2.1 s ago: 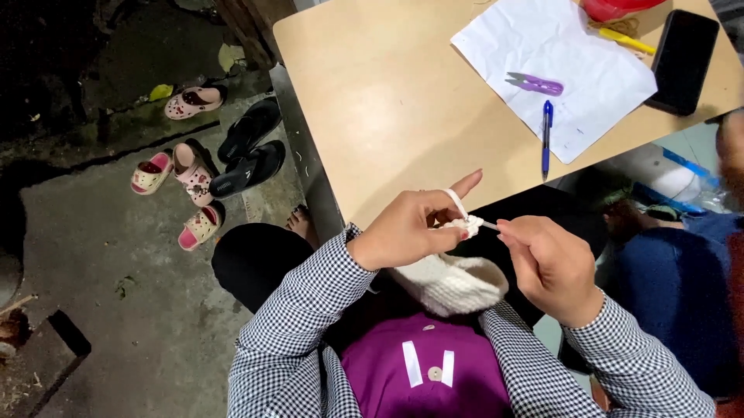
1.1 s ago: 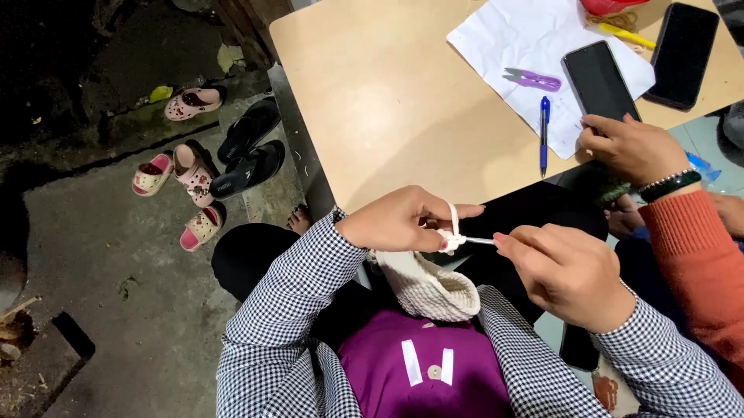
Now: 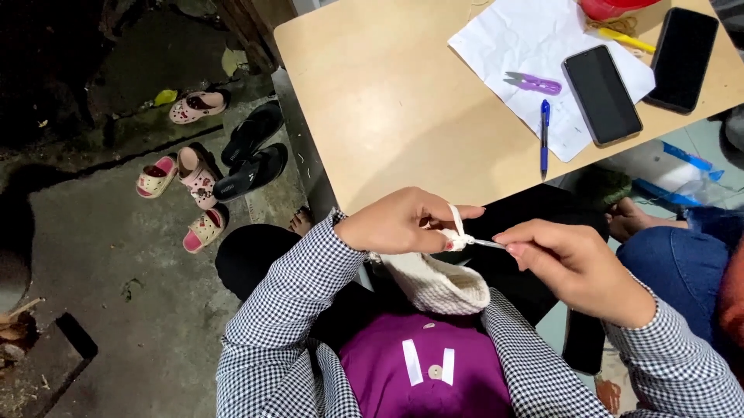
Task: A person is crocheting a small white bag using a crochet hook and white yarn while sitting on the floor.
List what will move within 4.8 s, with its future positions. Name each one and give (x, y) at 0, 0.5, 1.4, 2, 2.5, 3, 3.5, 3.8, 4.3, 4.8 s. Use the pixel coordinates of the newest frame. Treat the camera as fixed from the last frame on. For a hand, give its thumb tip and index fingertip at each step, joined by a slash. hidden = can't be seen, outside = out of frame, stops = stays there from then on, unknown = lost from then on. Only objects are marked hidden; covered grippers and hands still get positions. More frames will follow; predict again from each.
white crocheted bag: (435, 280) (466, 191) (428, 202) (424, 223) (449, 201) (438, 193) (442, 226) (441, 228) (445, 207) (448, 191)
pink-handled crochet hook: (498, 245) (476, 201) (458, 194) (459, 206) (516, 229) (494, 220) (479, 229) (486, 227) (496, 230) (504, 229)
left hand: (445, 246)/(459, 241) (448, 225)/(459, 178) (441, 208)/(438, 165) (440, 219)/(441, 203) (465, 235)/(484, 182) (475, 231)/(479, 181) (470, 231)/(458, 213) (468, 235)/(457, 222) (468, 242)/(482, 206) (461, 235)/(501, 171)
right hand: (519, 251)/(500, 239) (489, 218)/(465, 183) (477, 200)/(454, 184) (484, 204)/(460, 201) (522, 238)/(489, 208) (512, 241)/(489, 206) (484, 233)/(481, 220) (483, 229)/(480, 214) (518, 229)/(494, 214) (545, 254)/(517, 218)

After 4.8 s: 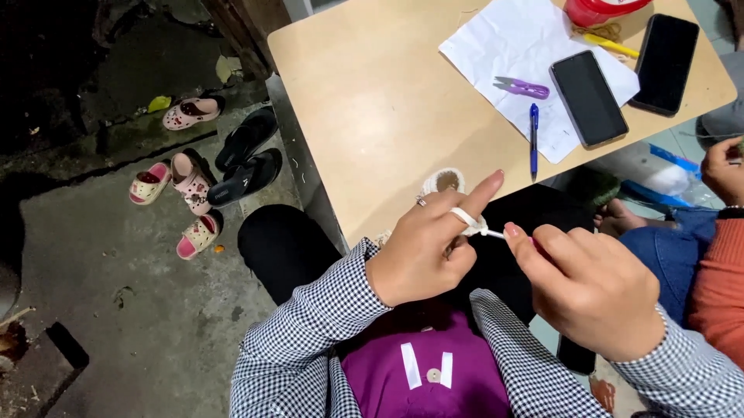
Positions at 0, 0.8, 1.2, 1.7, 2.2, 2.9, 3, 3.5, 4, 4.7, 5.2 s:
white crocheted bag: (445, 197) (467, 230) (452, 267) (430, 270) (413, 278) (457, 249) (434, 250) (393, 235) (395, 231) (385, 230) (394, 227)
pink-handled crochet hook: (500, 235) (491, 235) (497, 221) (496, 231) (490, 258) (448, 220) (447, 217) (454, 206) (487, 211) (479, 217) (464, 211)
left hand: (458, 241)/(497, 178) (475, 244)/(484, 174) (465, 242)/(471, 217) (456, 246)/(455, 239) (440, 267)/(450, 260) (455, 252)/(445, 176) (455, 246)/(437, 173) (447, 221)/(436, 195) (440, 223)/(436, 209) (442, 212)/(431, 169) (447, 212)/(430, 164)
right hand: (541, 259)/(513, 224) (504, 245)/(481, 213) (505, 232)/(500, 210) (515, 242)/(505, 226) (514, 264)/(506, 252) (474, 236)/(444, 214) (471, 231)/(446, 213) (471, 211)/(452, 200) (493, 216)/(460, 197) (478, 228)/(452, 196) (471, 218)/(456, 196)

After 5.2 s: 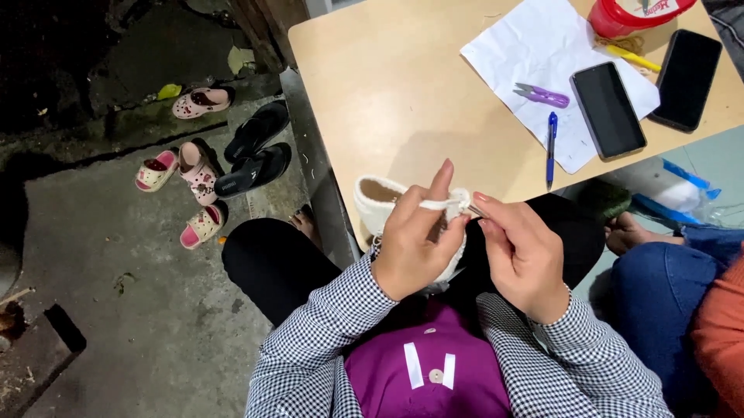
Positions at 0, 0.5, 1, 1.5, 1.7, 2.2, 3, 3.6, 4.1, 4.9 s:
white crocheted bag: (409, 226) (407, 222) (415, 235) (421, 247) (416, 251) (417, 254) (426, 240) (413, 246) (413, 248) (448, 249)
pink-handled crochet hook: (480, 214) (481, 224) (478, 224) (471, 222) (470, 220) (494, 227) (491, 221) (507, 230) (517, 242) (530, 221)
left hand: (463, 214)/(451, 165) (469, 226)/(465, 172) (455, 231)/(440, 223) (449, 237)/(437, 227) (442, 238)/(435, 228) (455, 244)/(471, 228) (468, 227)/(476, 206) (459, 239)/(459, 234) (461, 245)/(477, 234) (478, 230)/(492, 197)
right hand: (487, 221)/(473, 198) (486, 224)/(479, 205) (475, 227)/(466, 207) (475, 236)/(457, 205) (485, 236)/(460, 206) (509, 243)/(483, 216) (494, 225)/(483, 206) (526, 236)/(517, 224) (540, 251)/(523, 238) (541, 236)/(506, 215)

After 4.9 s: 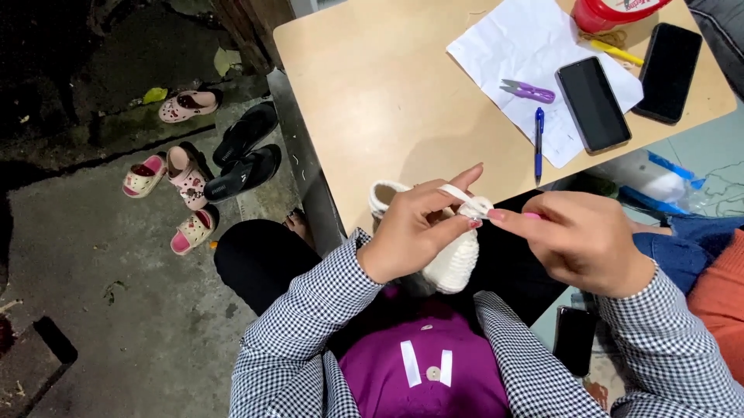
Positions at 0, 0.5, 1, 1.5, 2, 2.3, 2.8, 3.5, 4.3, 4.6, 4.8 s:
white crocheted bag: (439, 246) (429, 222) (441, 223) (447, 235) (453, 234) (419, 207) (427, 227) (426, 232) (415, 228) (425, 238) (426, 242)
pink-handled crochet hook: (520, 216) (510, 209) (481, 203) (476, 218) (491, 223) (489, 233) (479, 226) (483, 235) (470, 225) (474, 224) (476, 226)
left hand: (468, 226)/(481, 194) (465, 209)/(445, 155) (455, 200)/(434, 142) (463, 214)/(459, 157) (467, 222)/(466, 155) (460, 218)/(467, 174) (452, 218)/(457, 154) (458, 231)/(480, 179) (457, 222)/(456, 161) (452, 225)/(465, 197) (454, 224)/(463, 201)
right hand: (530, 231)/(496, 211) (515, 212)/(482, 187) (490, 209)/(472, 186) (479, 225)/(474, 207) (493, 228)/(497, 211) (495, 245)/(491, 231) (484, 232)/(482, 220) (485, 233)/(488, 228) (474, 228)/(470, 227) (469, 226)/(472, 216) (472, 229)/(468, 218)

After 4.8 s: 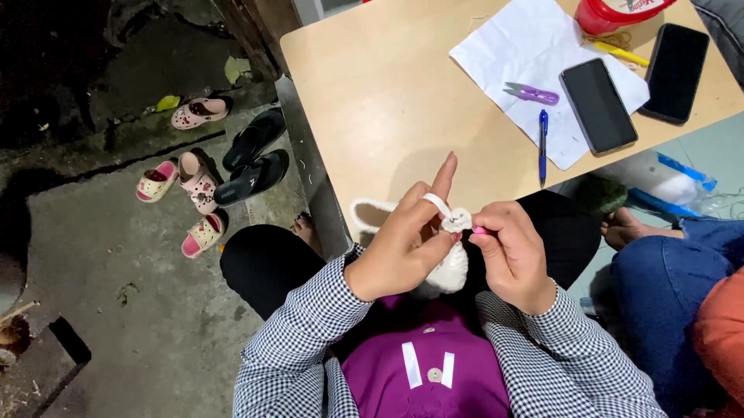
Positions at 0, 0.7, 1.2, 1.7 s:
pink-handled crochet hook: (477, 230) (498, 230) (507, 239) (501, 237)
left hand: (453, 228)/(461, 205) (459, 233)/(455, 221) (457, 241)/(487, 193) (468, 247)/(489, 209)
right hand: (472, 232)/(469, 221) (493, 231)/(497, 212) (523, 249)/(508, 225) (513, 250)/(488, 223)

